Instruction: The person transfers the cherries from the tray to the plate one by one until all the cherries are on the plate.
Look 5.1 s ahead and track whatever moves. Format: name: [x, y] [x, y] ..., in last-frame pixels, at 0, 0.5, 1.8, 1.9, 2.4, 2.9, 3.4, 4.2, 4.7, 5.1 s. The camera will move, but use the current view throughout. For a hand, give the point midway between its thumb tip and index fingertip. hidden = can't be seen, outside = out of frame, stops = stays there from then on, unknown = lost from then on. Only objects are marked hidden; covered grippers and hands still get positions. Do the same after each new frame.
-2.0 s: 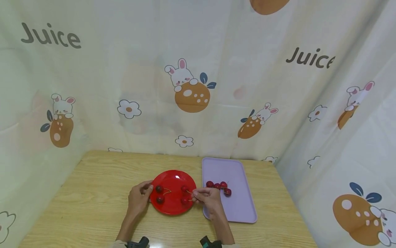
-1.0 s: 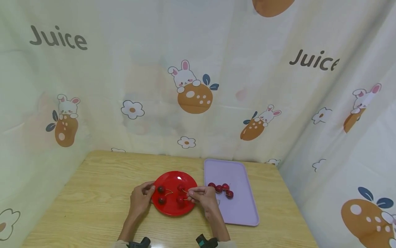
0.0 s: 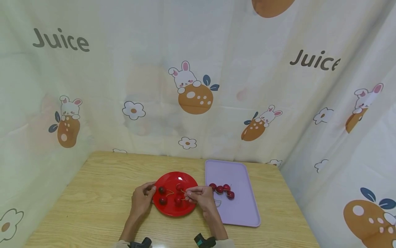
pair of red cherries: [179, 194] [177, 194] [171, 195] stops
right hand: [193, 188] [191, 188] [185, 188] [185, 188] [185, 192] [186, 192] [187, 190] [206, 186] [216, 188] [224, 189]

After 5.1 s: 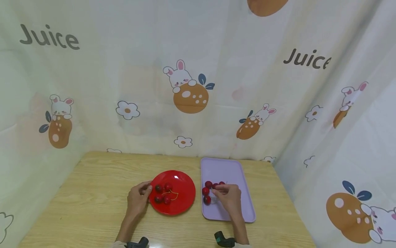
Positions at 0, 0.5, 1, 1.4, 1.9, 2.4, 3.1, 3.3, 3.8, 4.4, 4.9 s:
pair of red cherries: [207, 196] [207, 196] [207, 196] [207, 196] [206, 195] [206, 196] [206, 196] [206, 195] [205, 194] [200, 193] [192, 193]
right hand: [220, 187] [224, 192] [223, 194] [221, 194] [221, 195] [220, 195] [220, 195] [220, 194] [219, 193] [214, 192] [206, 191]

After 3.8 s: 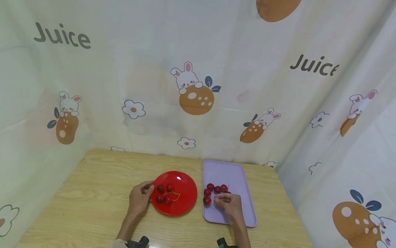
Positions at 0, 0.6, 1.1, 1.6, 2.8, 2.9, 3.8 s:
pair of red cherries: [207, 196] [202, 195] [194, 195] [190, 196] [186, 196] stops
right hand: [221, 196] [216, 195] [208, 194] [204, 195] [201, 194] stops

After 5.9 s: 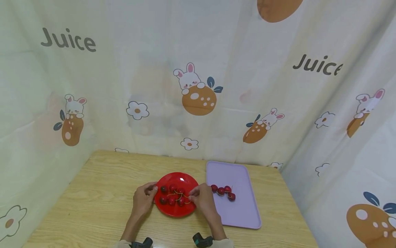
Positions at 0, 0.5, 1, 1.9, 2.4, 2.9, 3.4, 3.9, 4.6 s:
single dark red cherry: [231, 197] [231, 197] [231, 197] [231, 197] [231, 197] [231, 197] [231, 197] [232, 199] [235, 204]
right hand: [196, 193] [200, 192] [210, 189] [233, 184] [240, 182] [239, 182] [238, 183] [239, 186] [244, 190]

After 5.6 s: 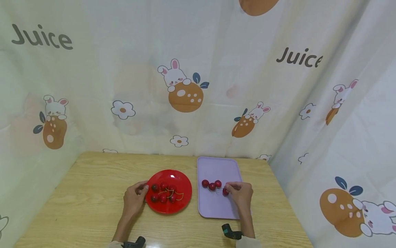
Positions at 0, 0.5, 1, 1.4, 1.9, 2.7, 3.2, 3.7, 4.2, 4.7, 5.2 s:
single dark red cherry: [226, 192] [224, 192] [223, 191] [221, 189] [216, 188] [204, 188] [199, 188] [190, 188] [183, 188] stops
right hand: [233, 183] [232, 182] [230, 182] [228, 180] [223, 179] [210, 180] [205, 180] [196, 180] [188, 179] [188, 181] [190, 185]

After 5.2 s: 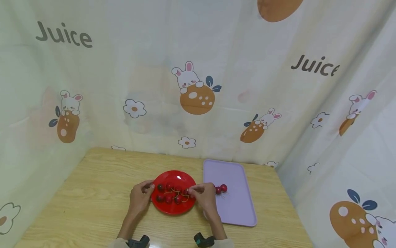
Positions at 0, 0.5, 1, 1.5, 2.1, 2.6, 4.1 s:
right hand: [196, 187] [201, 189] [201, 192] [216, 190] [238, 187] [239, 188] [230, 194]

